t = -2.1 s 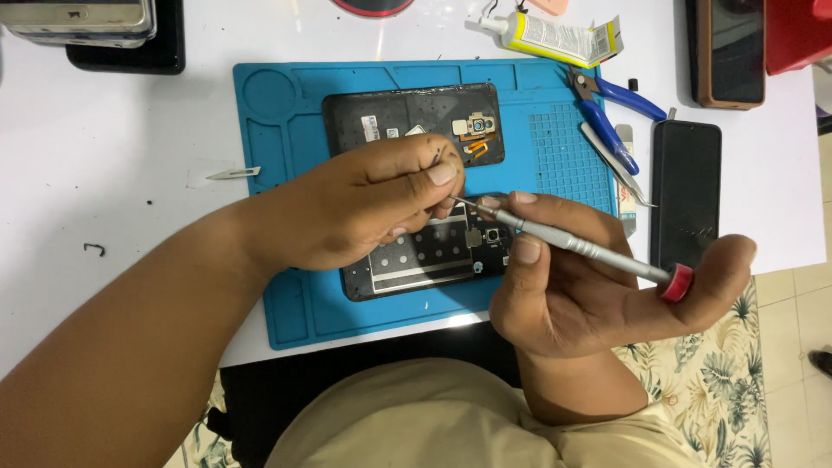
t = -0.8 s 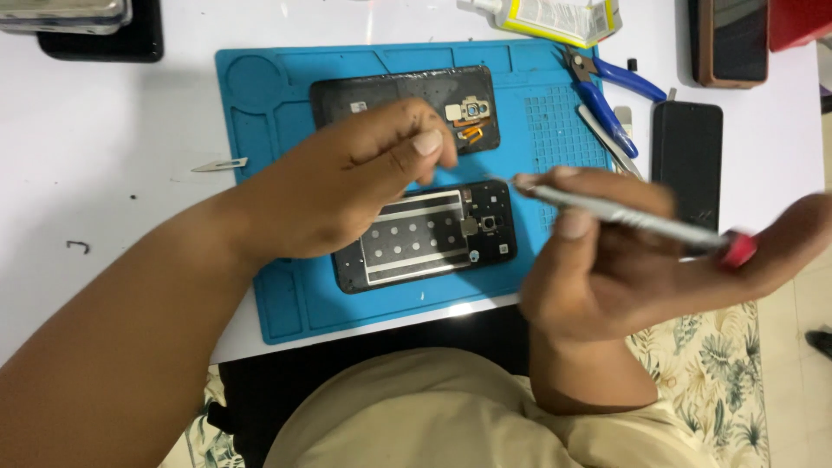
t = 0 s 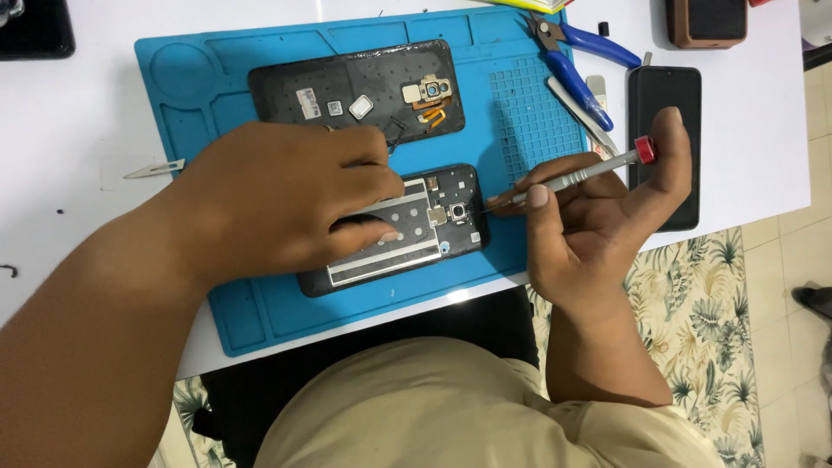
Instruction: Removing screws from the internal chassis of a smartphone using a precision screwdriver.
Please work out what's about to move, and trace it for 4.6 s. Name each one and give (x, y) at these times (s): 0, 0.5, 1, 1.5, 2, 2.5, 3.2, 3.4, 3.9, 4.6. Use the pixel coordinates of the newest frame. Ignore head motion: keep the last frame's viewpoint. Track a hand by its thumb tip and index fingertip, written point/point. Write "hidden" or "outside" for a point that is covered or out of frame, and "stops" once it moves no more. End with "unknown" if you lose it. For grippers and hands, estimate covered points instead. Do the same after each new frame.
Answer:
silver precision screwdriver with red cap: (575, 177) (573, 180) (577, 183) (578, 184) (498, 213) (528, 200) (488, 209) (483, 213) (477, 238) (505, 220)
left hand: (385, 233)/(379, 198) (385, 231)/(382, 196) (386, 234)/(383, 194) (385, 232)/(382, 196) (388, 233)/(383, 195) (388, 276)/(398, 207) (380, 290)/(405, 222) stops
right hand: (539, 183)/(666, 122) (537, 183)/(660, 127) (544, 187)/(661, 136) (548, 188)/(666, 137) (494, 221)/(492, 205) (524, 208)/(535, 203) (494, 214)/(488, 208) (501, 218)/(488, 204) (501, 228)/(483, 214) (507, 222)/(490, 206)

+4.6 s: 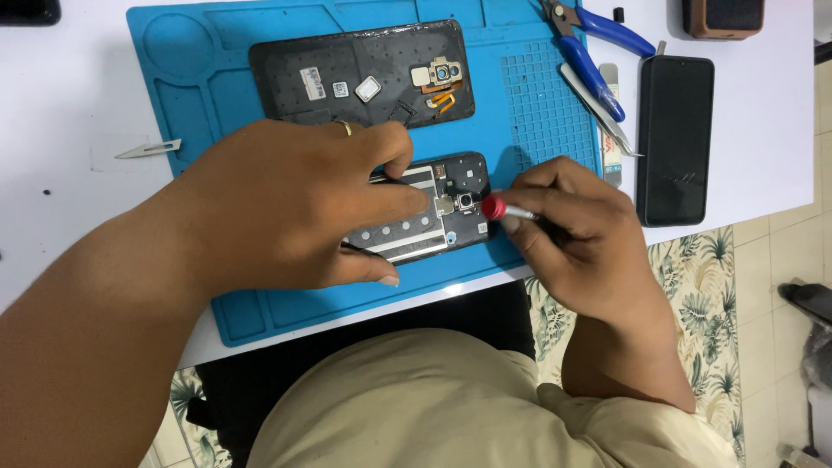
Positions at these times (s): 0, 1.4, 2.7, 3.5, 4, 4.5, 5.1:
silver precision screwdriver with red cap: (512, 211) (573, 208) (557, 222) (557, 197) (558, 174) (562, 182) (620, 141)
opened smartphone chassis: (397, 218) (397, 217) (408, 211) (404, 199) (408, 190) (405, 199) (395, 178)
left hand: (382, 281)/(413, 206) (378, 282)/(406, 209) (389, 274)/(417, 199) (384, 241)/(403, 177) (381, 236)/(398, 174) (381, 247)/(392, 183) (376, 232)/(378, 163)
right hand: (514, 212)/(496, 195) (527, 203)/(656, 181) (533, 234)/(521, 201) (522, 221)/(579, 194) (537, 201)/(581, 165) (539, 207)/(603, 162) (580, 167)/(733, 64)

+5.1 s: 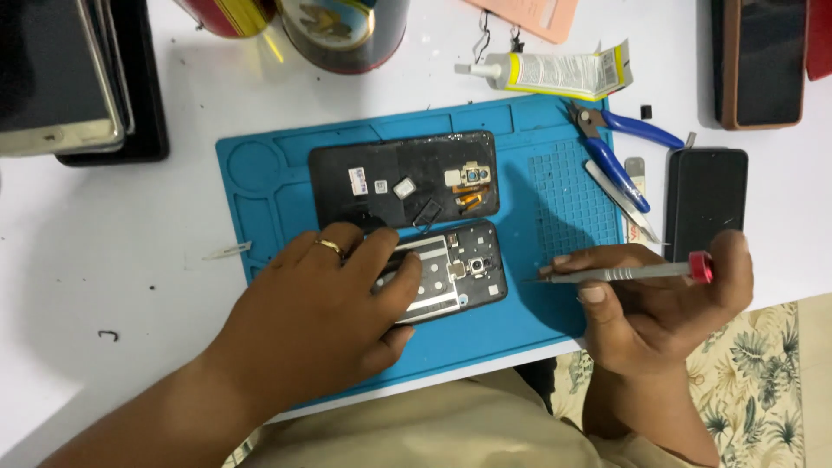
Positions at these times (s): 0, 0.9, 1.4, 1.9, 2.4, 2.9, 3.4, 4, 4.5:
silver precision screwdriver with red cap: (621, 273) (783, 203) (601, 168) (584, 164) (616, 167) (627, 218) (568, 251) (572, 256) (565, 256)
opened smartphone chassis: (419, 276) (430, 285) (402, 283) stops
left hand: (400, 322)/(404, 265) (422, 321)/(408, 267) (361, 216)/(367, 189) (321, 193)/(343, 181) (303, 226)/(345, 220) (361, 212)/(368, 223) (410, 227)/(418, 267) (416, 229)/(423, 271) (408, 230)/(420, 269)
right hand: (587, 279)/(719, 237) (744, 220)/(704, 200) (589, 176)/(595, 177) (566, 169)/(578, 163) (579, 174)/(579, 167) (610, 170)/(578, 206) (527, 248)/(611, 220) (499, 253)/(494, 233) (496, 255)/(496, 225)

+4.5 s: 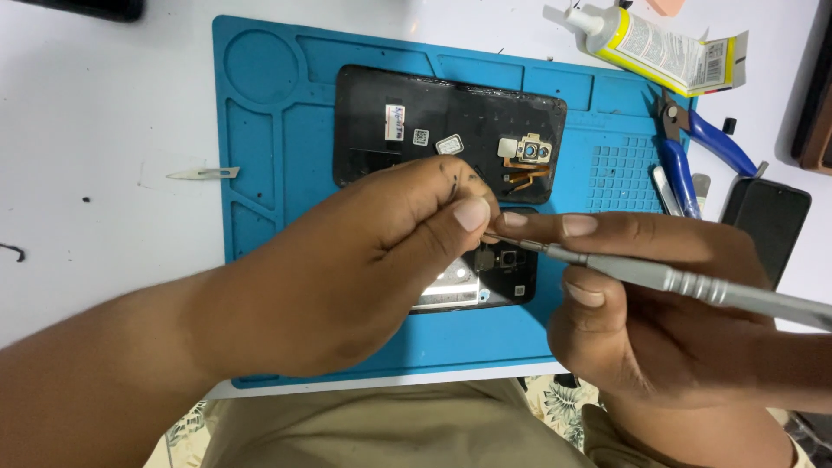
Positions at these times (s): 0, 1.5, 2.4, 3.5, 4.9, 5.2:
silver precision screwdriver with red cap: (682, 282) (600, 329) (586, 350) (576, 361) (780, 380) (674, 359)
opened smartphone chassis: (447, 278) (444, 261) (451, 260) (512, 265) stops
left hand: (478, 202)/(470, 257) (368, 216)/(365, 250) (375, 220)/(375, 247) (332, 173)/(376, 167) (491, 269)/(485, 314) (484, 264)/(477, 312)
right hand: (580, 261)/(582, 221) (708, 304)/(526, 315) (548, 352)/(541, 312) (544, 366)/(616, 376) (668, 347)/outside (602, 349)/(597, 303)

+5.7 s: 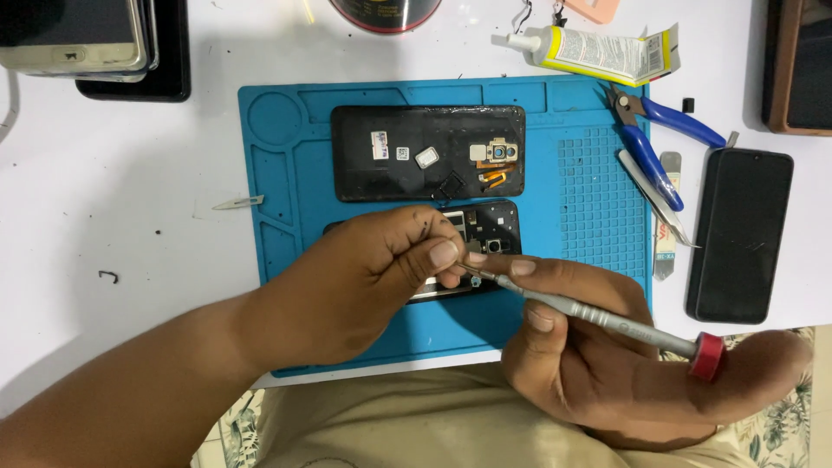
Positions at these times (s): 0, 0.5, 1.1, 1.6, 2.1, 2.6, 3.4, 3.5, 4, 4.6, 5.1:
silver precision screwdriver with red cap: (595, 316) (582, 322) (598, 316) (643, 294) (627, 299) (623, 300) (601, 312) (594, 318) (589, 307) (587, 304) (606, 267)
opened smartphone chassis: (471, 241) (471, 241) (471, 241) (435, 253) stops
left hand: (453, 243)/(458, 278) (453, 244)/(456, 276) (442, 231)/(465, 263) (393, 316)/(394, 261) stops
right hand: (525, 307)/(516, 261) (518, 308)/(508, 264) (529, 307)/(527, 257) (612, 289)/(776, 297) (586, 301)/(735, 299) (582, 297)/(665, 298) (566, 319)/(683, 332) (562, 326)/(645, 337) (563, 324)/(622, 308) (554, 317)/(617, 309) (579, 278)/(685, 254)

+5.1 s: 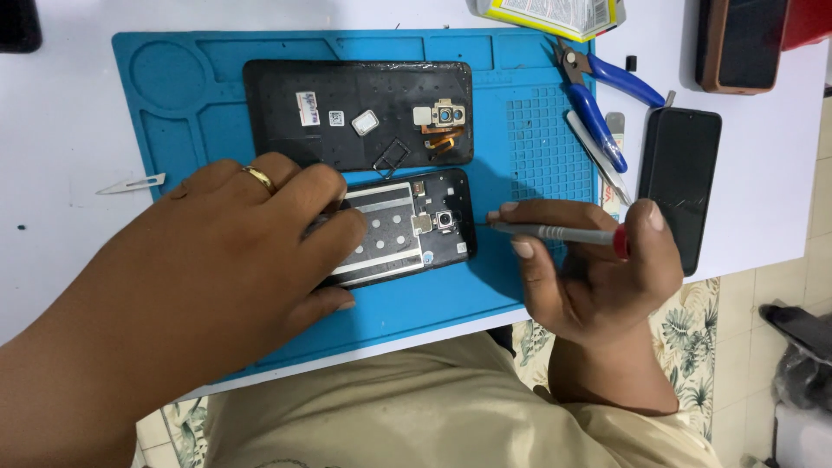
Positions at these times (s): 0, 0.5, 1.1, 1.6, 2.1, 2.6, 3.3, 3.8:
silver precision screwdriver with red cap: (556, 233) (550, 235) (533, 245) (529, 232) (525, 243) (544, 235) (611, 229) (563, 281)
left hand: (338, 301)/(327, 238) (336, 302)/(330, 235) (336, 300)/(331, 236) (335, 300)/(329, 235) (336, 299)/(325, 239) (253, 170)/(296, 148) (307, 131)/(325, 146) (383, 201)/(389, 250)
right hand: (528, 247)/(641, 214) (520, 249)/(628, 225) (503, 258)/(592, 246) (510, 256)/(562, 229) (504, 254)/(552, 244) (511, 244)/(620, 221) (570, 244)/(766, 211) (528, 259)/(699, 296)

